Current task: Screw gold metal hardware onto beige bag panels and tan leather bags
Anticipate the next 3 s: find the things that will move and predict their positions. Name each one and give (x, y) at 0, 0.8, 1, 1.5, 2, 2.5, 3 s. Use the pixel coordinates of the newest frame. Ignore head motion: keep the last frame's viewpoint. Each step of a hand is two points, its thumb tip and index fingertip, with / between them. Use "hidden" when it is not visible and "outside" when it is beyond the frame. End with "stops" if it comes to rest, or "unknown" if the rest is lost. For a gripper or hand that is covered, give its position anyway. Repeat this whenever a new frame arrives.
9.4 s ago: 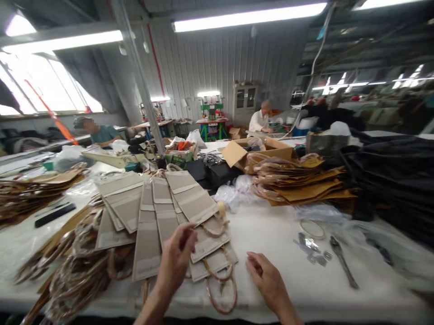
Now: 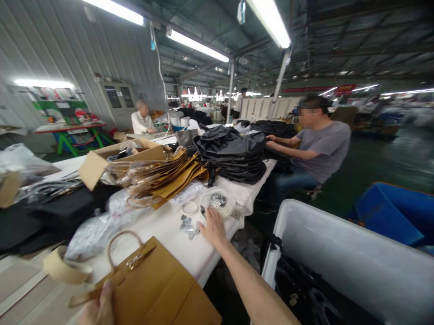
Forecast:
tan leather bag panel with handles and gold clasp: (155, 296) (167, 313) (170, 314) (173, 323) (174, 324) outside (172, 324)
left hand: (112, 282)/(115, 293) (119, 283)/(119, 294) (121, 282)/(122, 294) (126, 282)/(128, 283) (124, 280)/(130, 284) (121, 282)/(130, 280) (122, 279)/(129, 274)
right hand: (201, 223)/(206, 208) (186, 226)/(182, 221) (187, 226)/(185, 221) (173, 254)/(173, 253) (169, 254)/(170, 250) (152, 254)/(150, 252) (164, 236)/(166, 238)

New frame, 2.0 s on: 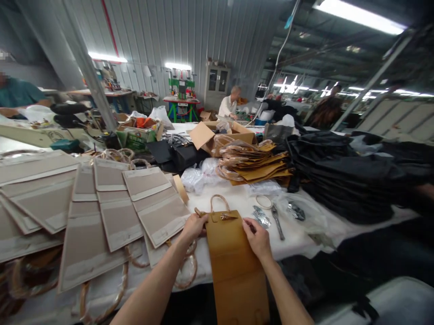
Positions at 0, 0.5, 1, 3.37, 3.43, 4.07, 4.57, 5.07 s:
tan leather bag panel with handles and gold clasp: (235, 271) (230, 270) (233, 270) hidden hidden (226, 250) (234, 266) (237, 269)
right hand: (244, 223)/(242, 221) (230, 214)/(227, 212) (242, 208)/(239, 210) (293, 220)/(291, 216) (293, 218)/(291, 214) (279, 219)/(273, 207) (262, 216)/(263, 207) (241, 211)/(237, 210)

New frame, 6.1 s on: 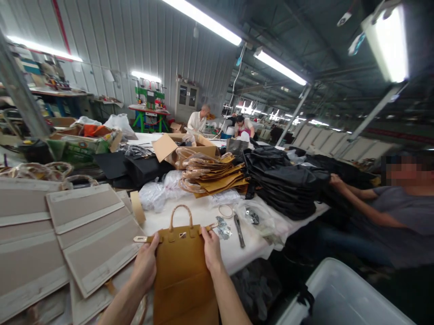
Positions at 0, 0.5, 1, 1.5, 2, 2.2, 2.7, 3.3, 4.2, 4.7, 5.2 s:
tan leather bag panel with handles and gold clasp: (183, 284) (185, 286) (180, 280) (172, 273) (165, 258) (164, 259) (167, 256) (174, 245) hidden hidden hidden
left hand: (162, 236)/(167, 234) (162, 237)/(167, 232) (161, 237)/(165, 235) (157, 246)/(157, 251) (151, 239)/(158, 238) (155, 239)/(158, 243) (155, 241)/(157, 247) (156, 243)/(157, 247) unknown
right hand: (203, 228)/(200, 232) (200, 237)/(200, 229) (196, 239)/(197, 232) (169, 214)/(169, 208) (163, 200)/(161, 198) (158, 205)/(158, 196) (165, 194)/(164, 186) (174, 182)/(171, 182) (165, 183)/(171, 179) (166, 181)/(172, 178) (171, 182)/(175, 179)

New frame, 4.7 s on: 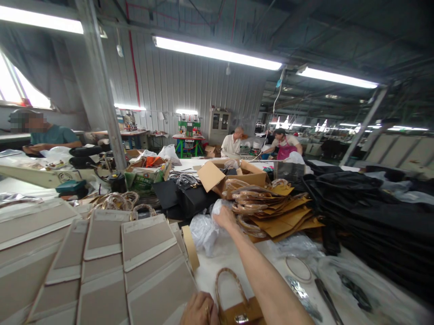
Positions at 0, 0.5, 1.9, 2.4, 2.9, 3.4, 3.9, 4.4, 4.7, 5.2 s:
clear plastic bag of white packets: (209, 227) (212, 229) (215, 232) stops
white paper hardware packet: hidden hidden (234, 239) (233, 229) (258, 273) (260, 300) (254, 298) (255, 296) (251, 299) (246, 284)
small white paper packet: hidden hidden hidden hidden hidden hidden (215, 278) (207, 285) stops
right hand: (216, 214)/(221, 210) (225, 219)/(228, 215) (242, 246)/(239, 247) (243, 234)/(242, 225) (281, 277)/(276, 270) (276, 309)/(272, 304) (274, 298)/(262, 312) (266, 281)/(266, 300) (260, 277)/(261, 301) (249, 298)/(254, 286)

